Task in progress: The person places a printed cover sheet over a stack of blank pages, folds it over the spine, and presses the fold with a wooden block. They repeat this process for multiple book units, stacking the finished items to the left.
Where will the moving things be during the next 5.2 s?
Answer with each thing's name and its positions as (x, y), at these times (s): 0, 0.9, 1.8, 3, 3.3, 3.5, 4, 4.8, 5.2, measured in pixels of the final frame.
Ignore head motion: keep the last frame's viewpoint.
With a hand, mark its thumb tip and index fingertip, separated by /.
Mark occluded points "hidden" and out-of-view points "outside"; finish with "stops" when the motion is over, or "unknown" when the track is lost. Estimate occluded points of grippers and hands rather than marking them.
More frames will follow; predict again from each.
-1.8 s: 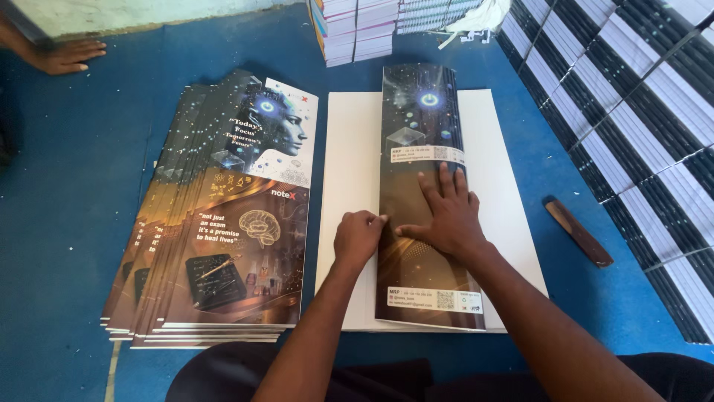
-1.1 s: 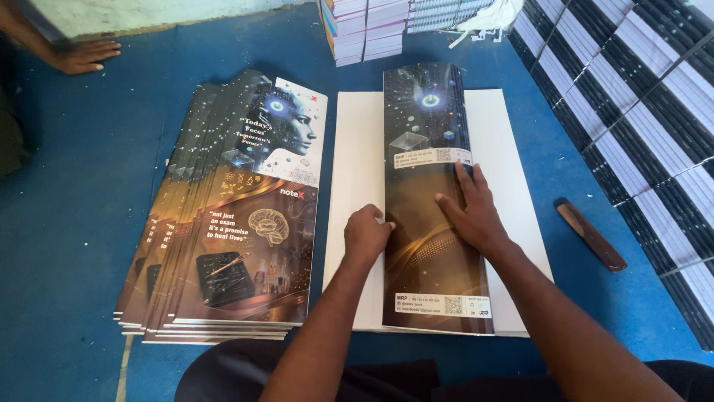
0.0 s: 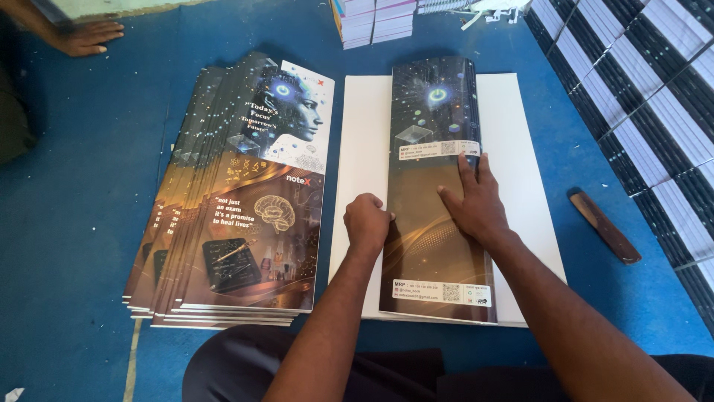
dark wooden block: (604, 226) (604, 226) (604, 226) (604, 226) (604, 226) (604, 226) (604, 226) (592, 216) (515, 189)
left hand: (392, 215)/(379, 205) (391, 215)/(379, 205) (390, 213)/(380, 193) (422, 208)/(429, 186) (418, 215)/(426, 185) (420, 213)/(427, 185) (421, 216)/(426, 181) (422, 216)/(431, 179) (423, 217)/(432, 179)
right hand: (439, 190)/(463, 153) (439, 191)/(462, 155) (438, 193)/(461, 156) (434, 196)/(454, 163) (435, 199)/(453, 166) (435, 200)/(453, 167) (486, 191)/(493, 167) (578, 219)/(589, 219) (510, 198)/(497, 180)

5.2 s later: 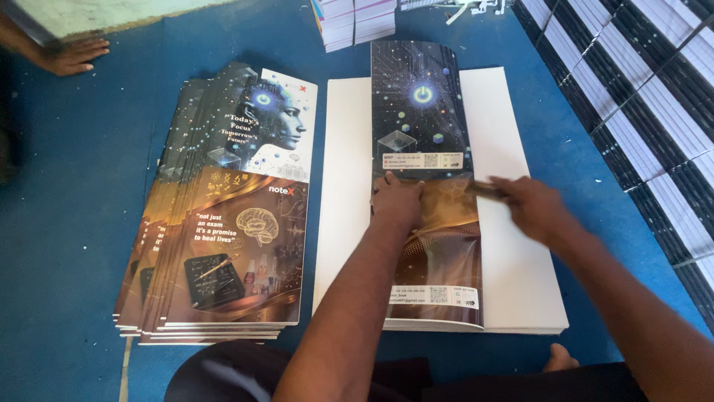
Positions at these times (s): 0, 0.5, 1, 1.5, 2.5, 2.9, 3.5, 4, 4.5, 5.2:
dark wooden block: (502, 194) (472, 216) (469, 214) (469, 192) (465, 153) (465, 141) (464, 125) (461, 110) (462, 95) (459, 80)
left hand: (415, 221)/(423, 182) (413, 221)/(422, 182) (421, 232)/(419, 182) stops
right hand: (503, 199)/(490, 180) (473, 224)/(458, 196) (468, 230)/(458, 199) (477, 198)/(460, 175) (473, 159)/(459, 139) (473, 152)/(461, 128) (472, 137)/(461, 114) (470, 121)/(462, 100) (471, 104)/(466, 85) (467, 92)/(464, 70)

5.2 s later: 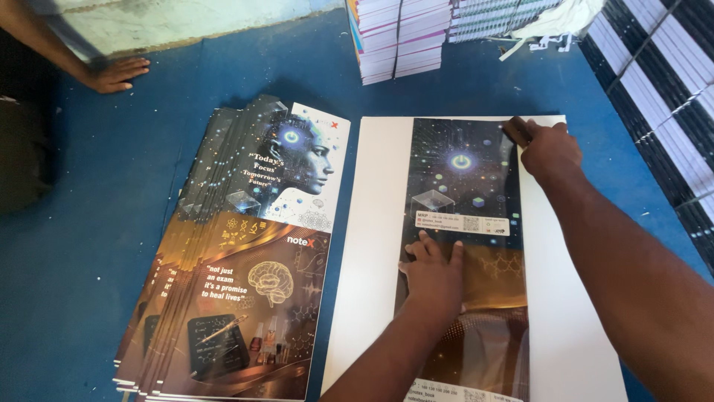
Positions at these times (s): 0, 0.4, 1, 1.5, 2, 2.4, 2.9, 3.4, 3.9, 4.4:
dark wooden block: (525, 140) (526, 133) (525, 148) (524, 182) (525, 211) (526, 242) (526, 276) (527, 282) (541, 276) (542, 277)
right hand: (530, 145)/(527, 119) (527, 132)/(527, 112) (532, 150)/(522, 130) (533, 182)/(516, 166) (532, 211)/(518, 192) (528, 245)/(516, 222) (523, 311)/(518, 260) (540, 301)/(520, 267) (550, 292)/(538, 255) (551, 291)/(535, 256)

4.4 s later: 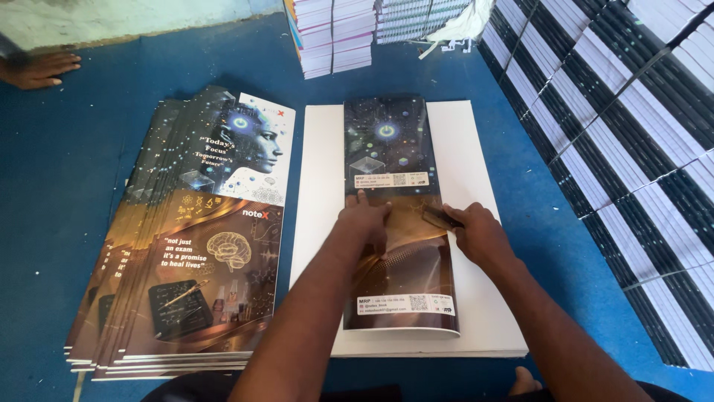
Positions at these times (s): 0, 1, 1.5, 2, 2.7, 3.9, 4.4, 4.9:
dark wooden block: (451, 221) (449, 251) (449, 291) (453, 326) (455, 331) (521, 236) (525, 254) (525, 254)
left hand: (382, 259)/(389, 201) (385, 240)/(388, 198) (386, 244)/(386, 201) (375, 259)/(385, 199) (378, 255)/(386, 199) (374, 257)/(385, 199) (374, 260)/(381, 207) (417, 225)/(393, 228)
right hand: (457, 230)/(445, 206) (455, 249)/(441, 229) (456, 287)/(437, 265) (455, 317)/(434, 301) (461, 317)/(452, 317) (501, 235)/(509, 216) (440, 255)/(451, 243) (433, 254)/(431, 244)

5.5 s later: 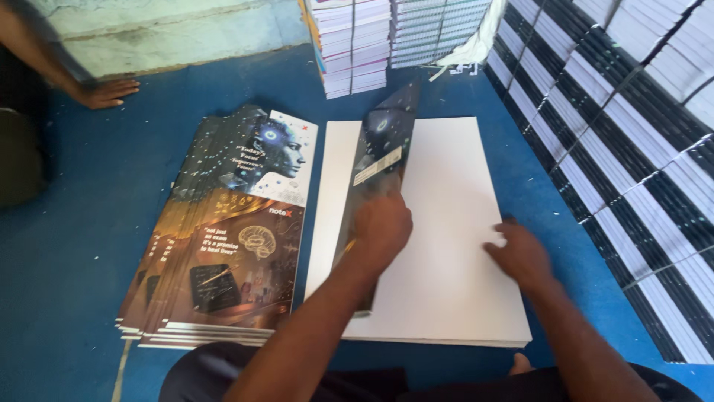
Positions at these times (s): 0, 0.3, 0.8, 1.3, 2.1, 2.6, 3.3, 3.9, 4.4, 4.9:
printed notebook cover sheet: (377, 195) (353, 188) (316, 192) (260, 202) (255, 208) (252, 202) stops
printed notebook cover sheet: (417, 220) (417, 220) (417, 220) (417, 220) (417, 220) (409, 217) (414, 210) (428, 217) (446, 218) (457, 220)
dark wooden block: (512, 232) (515, 249) (513, 251) (528, 239) (532, 246) stops
left hand: (398, 208)/(392, 205) (356, 193)/(351, 191) (290, 180)/(290, 177) (221, 196)/(223, 181) (219, 233)/(222, 210) (266, 214)/(263, 197) (309, 228)/(313, 229) (335, 242)/(329, 227) (353, 239)/(345, 224) (359, 245)/(354, 228)
right hand: (485, 245)/(495, 227) (509, 260)/(517, 244) (511, 258)/(524, 243) (530, 250)/(542, 236) (502, 244)/(522, 252) (493, 251)/(509, 254) (507, 231)/(512, 227) (516, 236)/(521, 231) (534, 225)/(544, 213) (534, 203)/(542, 188)

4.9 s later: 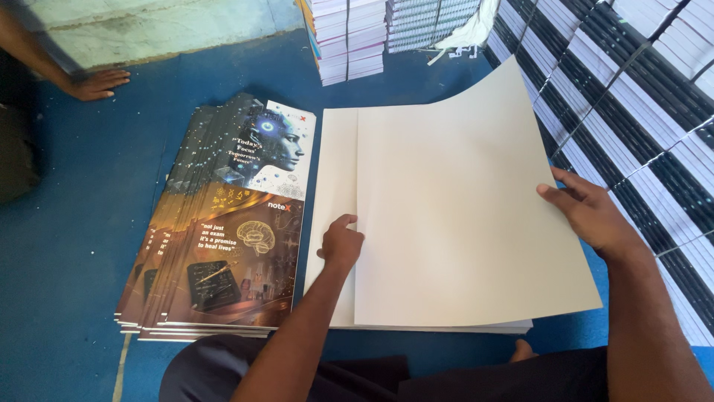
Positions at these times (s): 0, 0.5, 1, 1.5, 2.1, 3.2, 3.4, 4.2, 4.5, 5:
printed notebook cover sheet: (460, 209) (463, 208) (452, 206) (458, 204) (454, 201) (420, 199) (416, 197) (417, 202) stops
left hand: (360, 237)/(354, 220) (371, 237)/(362, 220) (368, 237)/(362, 221) (367, 238)/(363, 219) (363, 239)/(366, 234) (380, 213)/(381, 223) (377, 212)/(376, 222) (377, 221)/(351, 206) (374, 226)/(352, 208) (360, 225)/(351, 207)
right hand: (540, 188)/(548, 172) (529, 175)/(529, 162) (489, 184)/(488, 165) (466, 201)/(459, 177) (432, 214)/(431, 187) (387, 232)/(385, 205) (397, 223)/(394, 196) (416, 208)/(431, 174) stops

